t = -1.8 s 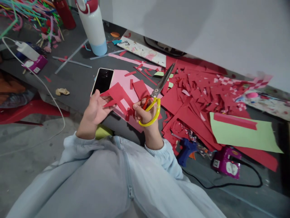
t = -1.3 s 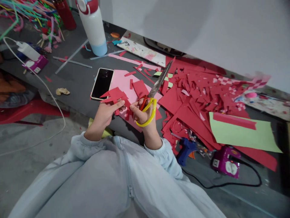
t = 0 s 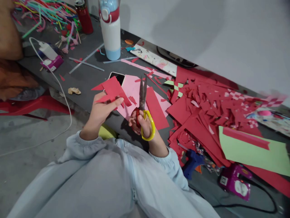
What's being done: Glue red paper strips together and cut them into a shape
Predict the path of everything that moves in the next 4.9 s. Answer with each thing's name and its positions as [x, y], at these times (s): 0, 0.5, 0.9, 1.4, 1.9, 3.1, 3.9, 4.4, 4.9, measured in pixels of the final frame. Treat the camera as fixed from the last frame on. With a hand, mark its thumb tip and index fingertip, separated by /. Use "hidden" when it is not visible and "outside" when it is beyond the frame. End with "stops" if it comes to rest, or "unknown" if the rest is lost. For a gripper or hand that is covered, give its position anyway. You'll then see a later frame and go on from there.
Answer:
yellow and red handled scissors: [142, 108] [156, 102] [162, 99] [176, 104] [165, 101] [171, 102] stops
red paper cutout with prongs: [113, 89] [137, 126] [134, 125] [138, 111] [135, 112] [138, 110] stops
left hand: [124, 99]/[119, 99] [136, 120]/[138, 117] [129, 114]/[130, 97] [130, 113]/[138, 118] [140, 118]/[137, 118] [125, 106]/[125, 100] [125, 104]/[122, 100] [131, 107]/[131, 111] [142, 113]/[138, 117]
right hand: [138, 115]/[134, 118] [141, 114]/[143, 111] [142, 113]/[148, 110] [151, 106]/[158, 108] [142, 108]/[151, 108] [147, 106]/[155, 109] stops

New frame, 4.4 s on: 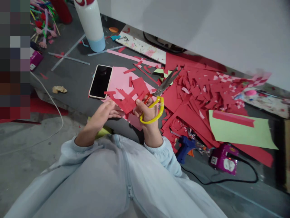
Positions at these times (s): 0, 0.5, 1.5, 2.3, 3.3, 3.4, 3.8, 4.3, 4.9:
red paper cutout with prongs: [128, 104] [128, 103] [127, 104] [126, 105] [125, 104] [124, 104] [122, 104] [121, 104] [118, 100]
left hand: [119, 101]/[120, 105] [130, 107]/[128, 111] [124, 102]/[121, 110] [123, 102]/[122, 111] [116, 107]/[120, 98] [115, 107]/[119, 98] [111, 104]/[115, 93] [112, 101]/[115, 94] [116, 103]/[113, 102]
right hand: [136, 98]/[143, 100] [135, 100]/[144, 101] [135, 100]/[143, 100] [135, 100]/[142, 100] [157, 94]/[139, 107] [159, 94]/[140, 107] [137, 100]/[143, 101] [136, 101]/[142, 101] [141, 95]/[142, 104]

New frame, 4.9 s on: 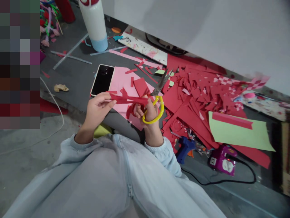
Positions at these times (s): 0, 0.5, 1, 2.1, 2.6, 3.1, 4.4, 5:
yellow and red handled scissors: [156, 91] [158, 91] [152, 90] [137, 97] [139, 96] [141, 94] [131, 137] [132, 137]
red paper cutout with prongs: [120, 99] [120, 102] [120, 109] [115, 124] [116, 133] [110, 124] [121, 131] [124, 135]
left hand: [118, 102]/[115, 101] [119, 101]/[115, 101] [113, 104]/[114, 110] [106, 114]/[112, 122] [118, 127]/[118, 126] [111, 117]/[109, 119] [124, 124]/[119, 126] [128, 127]/[122, 129]
right hand: [143, 94]/[144, 104] [146, 94]/[146, 101] [134, 102]/[142, 100] [124, 114]/[134, 107] unknown

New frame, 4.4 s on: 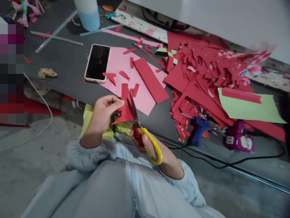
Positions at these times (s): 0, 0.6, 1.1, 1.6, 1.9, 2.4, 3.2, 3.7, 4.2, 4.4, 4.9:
yellow and red handled scissors: [136, 122] [137, 122] [136, 122] [136, 121] [144, 118] [141, 121] [161, 104] [174, 101] [173, 104] [172, 104] [143, 126]
red paper cutout with prongs: [126, 113] [129, 118] [127, 119] [128, 117] [124, 111] [123, 111] [124, 131] [128, 118] [127, 114] [124, 111] [117, 109]
left hand: [128, 103]/[122, 107] [134, 108]/[125, 112] [133, 107]/[126, 111] [132, 114]/[124, 111] [124, 106]/[118, 106] [125, 104]/[119, 103] [127, 127]/[130, 114] [125, 113]/[129, 105] [140, 119]/[133, 119] [137, 115]/[131, 116] [120, 106]/[122, 99]
right hand: [142, 136]/[130, 137] [142, 133]/[131, 137] [141, 130]/[130, 138] [140, 128]/[131, 137] [146, 127]/[137, 133] [146, 131]/[137, 137] [139, 123]/[148, 118] [146, 112]/[156, 111] [146, 113]/[154, 112] [146, 112]/[154, 113] [145, 141]/[136, 141]

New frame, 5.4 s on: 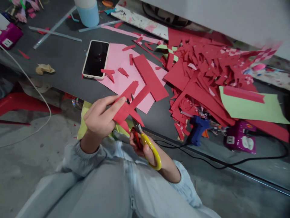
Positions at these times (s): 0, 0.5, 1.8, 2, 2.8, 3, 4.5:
yellow and red handled scissors: [137, 126] [138, 124] [137, 121] stops
red paper cutout with prongs: [123, 112] [131, 117] stops
left hand: [118, 106]/[125, 100] [125, 110]/[134, 107] [124, 112]/[134, 105] [122, 110]/[130, 104] [122, 111]/[132, 106] stops
right hand: [142, 146]/[130, 143] [144, 135]/[130, 142] [140, 130]/[129, 139] [138, 132]/[127, 140] [137, 131]/[126, 139] [136, 131]/[127, 139] [140, 134]/[129, 141]

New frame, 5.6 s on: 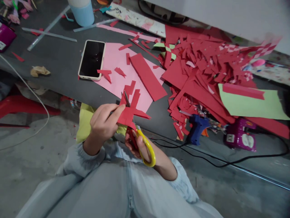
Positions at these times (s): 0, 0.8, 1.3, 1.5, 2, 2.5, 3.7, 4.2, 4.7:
yellow and red handled scissors: [133, 121] [133, 121] [133, 121] [132, 122] [132, 123] [135, 114] [157, 48] [157, 52] [165, 49]
red paper cutout with prongs: [127, 116] [127, 116] [127, 115] [127, 114] [128, 115] [125, 110] [118, 64] [116, 68] [119, 72]
left hand: [117, 113]/[127, 106] [119, 112]/[127, 107] [118, 112]/[126, 107] [119, 112]/[126, 107] [119, 112]/[127, 107] [114, 107]/[124, 99] [129, 65]/[123, 77] [115, 57]/[112, 64] [119, 58]/[116, 67]
right hand: [136, 137]/[126, 142] [134, 134]/[127, 143] [132, 133]/[127, 146] [132, 133]/[128, 147] [130, 135]/[129, 153] [137, 123]/[132, 141] [132, 70]/[139, 78] [136, 74]/[146, 73] [144, 63]/[151, 69]

